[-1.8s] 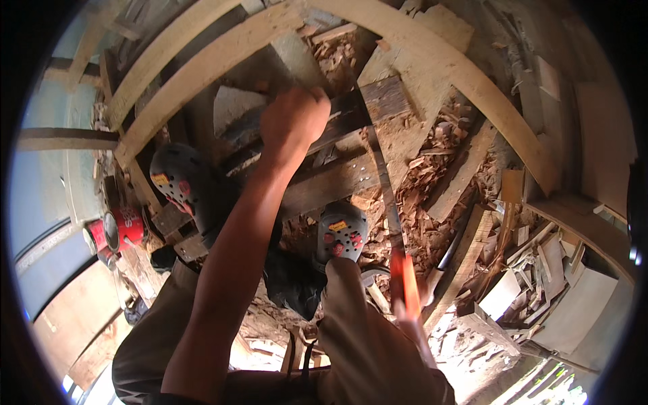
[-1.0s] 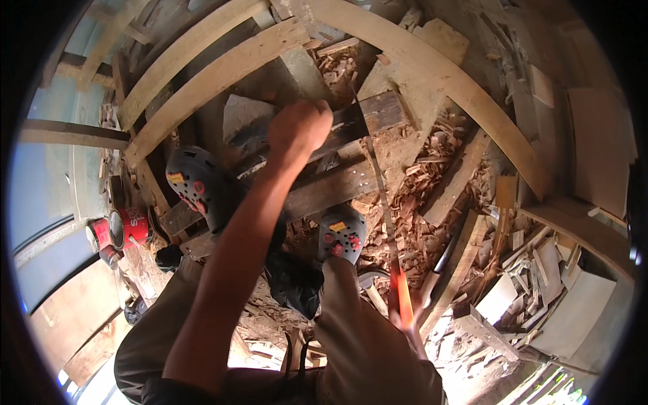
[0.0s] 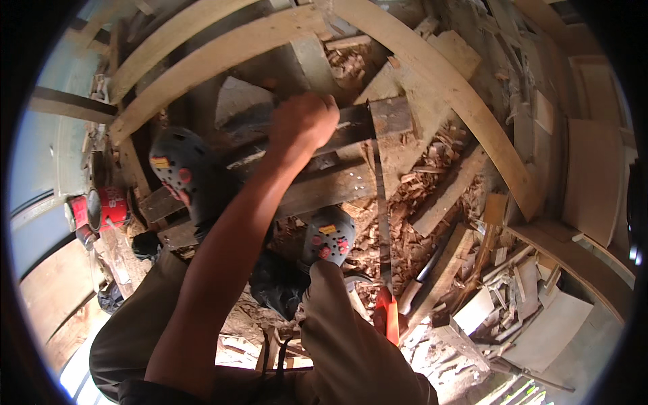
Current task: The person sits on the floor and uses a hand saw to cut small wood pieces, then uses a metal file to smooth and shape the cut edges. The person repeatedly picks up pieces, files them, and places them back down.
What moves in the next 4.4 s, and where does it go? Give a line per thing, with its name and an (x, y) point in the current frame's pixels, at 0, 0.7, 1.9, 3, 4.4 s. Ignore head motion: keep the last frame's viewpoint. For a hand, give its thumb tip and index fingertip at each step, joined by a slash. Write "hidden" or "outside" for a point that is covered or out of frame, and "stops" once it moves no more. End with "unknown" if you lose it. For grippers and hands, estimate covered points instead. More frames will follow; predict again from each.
hand saw with orange handle: (384, 238) (364, 148) (363, 226) (403, 240) hidden
dark weathered wooden beam: (334, 131) (321, 124) (303, 120) (300, 123) hidden
left hand: (323, 101)/(312, 114) (316, 100)/(299, 110) (304, 87)/(284, 92) (338, 146)/(332, 96) unknown
right hand: (379, 291)/(379, 294) (359, 223)/(359, 222) (357, 301)/(360, 292) (385, 301)/(391, 298) (373, 262)/(385, 254)

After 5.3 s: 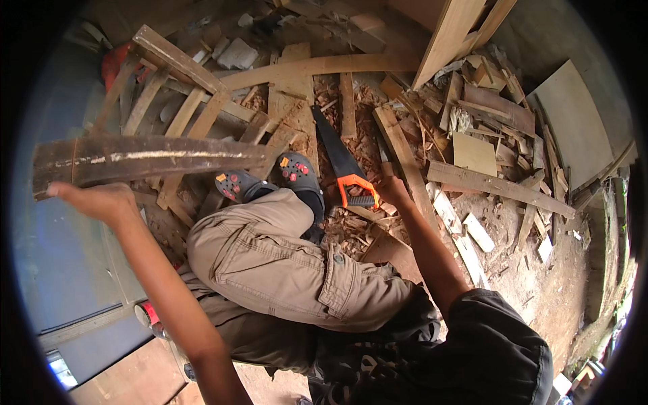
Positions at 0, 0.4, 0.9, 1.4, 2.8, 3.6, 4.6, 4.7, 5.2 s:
dark weathered wooden beam: (167, 158) (201, 147) (173, 154) (144, 207) (204, 229) (211, 227) (208, 224) (204, 229) (208, 220)
machete with wooden handle: (384, 158) (384, 154) (370, 142) outside (162, 213) (169, 199) (173, 171) (169, 208) (162, 186)
left hand: (53, 182)/(60, 159) (93, 144)/(107, 123) (101, 158)/(105, 147) (106, 202)/(98, 188) (220, 229)/(187, 224) (224, 238)/(185, 228) (218, 239)/(184, 229) (218, 239)/(184, 228) (219, 234)/(181, 225)
right hand: (375, 182)/(380, 184) (378, 180)/(390, 172) (379, 158)/(383, 163) (336, 152)/(320, 104) (230, 257)/(202, 213) (236, 257)/(217, 209) (226, 264)/(196, 206) (240, 261)/(219, 213) (221, 266)/(183, 206)

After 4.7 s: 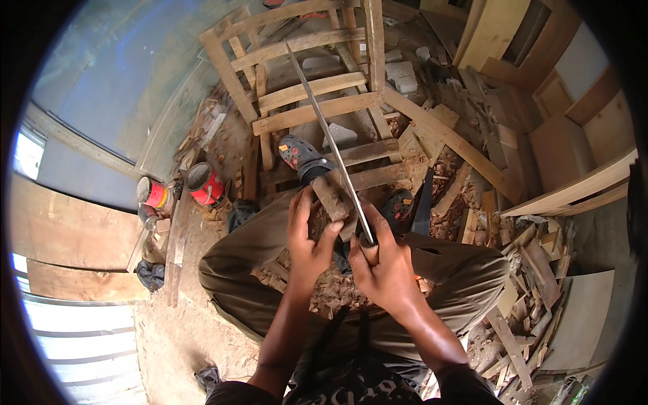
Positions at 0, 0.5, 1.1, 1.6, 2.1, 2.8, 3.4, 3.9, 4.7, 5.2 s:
dark weathered wooden beam: (335, 202) (344, 199) (345, 197) (342, 189) (342, 188) (343, 184) (343, 186) (335, 190) (323, 198) (327, 196)
machete with wooden handle: (339, 164) (405, 165) (353, 162) (352, 148) (411, 138) (439, 129) (362, 147) (343, 151) (337, 152) (337, 155)
left hand: (341, 220)/(314, 184) (342, 216)/(316, 180) (348, 215)/(321, 180) (345, 205)/(317, 170) (342, 202)/(315, 169) (343, 202)/(316, 169) (340, 203)/(316, 170) (338, 207)/(311, 173) (325, 215)/(301, 180) (333, 214)/(307, 178)
right hand: (358, 256)/(372, 208) (377, 257)/(405, 195) (368, 244)/(382, 193) (357, 231)/(374, 185) (367, 233)/(394, 177) (383, 234)/(414, 172) (368, 233)/(381, 179) (353, 234)/(358, 192) (349, 243)/(354, 195) (350, 249)/(358, 194)

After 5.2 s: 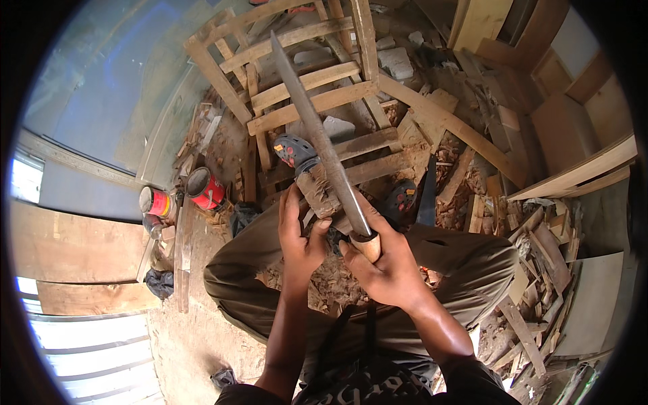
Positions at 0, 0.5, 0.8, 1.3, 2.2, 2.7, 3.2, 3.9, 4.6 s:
dark weathered wooden beam: (322, 196) (329, 194) (330, 195) (330, 193) (289, 207) (300, 221) (327, 211) (327, 210) (332, 210)
machete with wooden handle: (327, 154) (347, 150) (339, 152) (348, 148) (365, 168) (340, 162) (346, 167) (368, 160) (414, 157)
left hand: (330, 214)/(300, 179) (335, 213)/(302, 176) (338, 215)/(304, 178) (336, 210)/(302, 174) (229, 207)/(231, 188) (274, 236)/(271, 207) (337, 228)/(303, 190) (334, 231)/(302, 191) (339, 232)/(307, 193)
right hand: (348, 251)/(353, 193) (359, 243)/(367, 186) (357, 246)/(365, 188) (352, 241)/(355, 196) (371, 239)/(385, 199) (346, 269)/(363, 231) (354, 271)/(365, 250) (352, 272)/(366, 260) (364, 276)/(380, 252)

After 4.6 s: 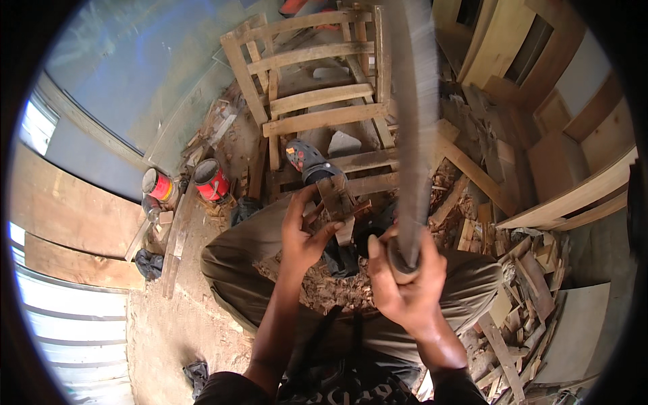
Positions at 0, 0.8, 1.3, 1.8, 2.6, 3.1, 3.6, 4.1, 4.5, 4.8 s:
dark weathered wooden beam: (338, 204) (337, 207) (342, 209) (342, 217) (323, 232) (298, 223) (317, 235) (347, 213) (345, 216) (347, 208)
machete with wooden handle: (414, 157) (419, 166) (353, 180) (349, 185) (356, 242) (323, 202) (325, 209) (358, 181) (357, 185) (388, 164)
left hand: (342, 223)/(318, 186) (342, 229)/(318, 190) (346, 231)/(321, 192) (347, 237)/(322, 198) (328, 254)/(299, 212) (288, 242)/(267, 206) (328, 254)/(300, 210) (353, 234)/(323, 190) (348, 238)/(323, 196) (347, 231)/(323, 191)
right hand: (365, 252)/(380, 234) (366, 257)/(384, 245) (364, 260)/(375, 245) (358, 264)/(368, 264) (357, 282)/(366, 277) (332, 277)/(345, 264) (340, 278)/(353, 266) (363, 259)/(372, 254) (362, 263)/(367, 273) (368, 260)/(381, 256)

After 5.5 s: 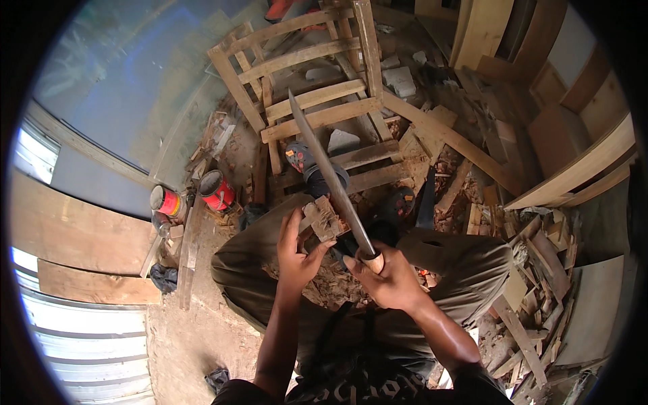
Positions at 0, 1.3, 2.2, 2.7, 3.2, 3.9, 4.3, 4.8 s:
dark weathered wooden beam: (325, 220) (310, 231) (304, 244) (281, 222) (290, 221) (321, 201) (309, 212) (296, 219)
machete with wooden handle: (335, 187) (323, 195) (328, 161) (370, 201) (363, 201) (339, 170) (352, 178) (349, 191)
left hand: (332, 241)/(303, 205) (311, 254)/(280, 220) (303, 260)/(279, 225) (235, 243)/(239, 228) (234, 241)/(247, 219) (327, 218)/(293, 185) (272, 221)/(281, 185) (234, 215)/(268, 203)
right hand: (351, 264)/(361, 265) (340, 269)/(349, 270) (323, 214)/(322, 224) (360, 231)/(375, 233) (357, 234)/(368, 238) (348, 250)/(347, 238) (360, 240)/(352, 242) (360, 246)/(352, 251)

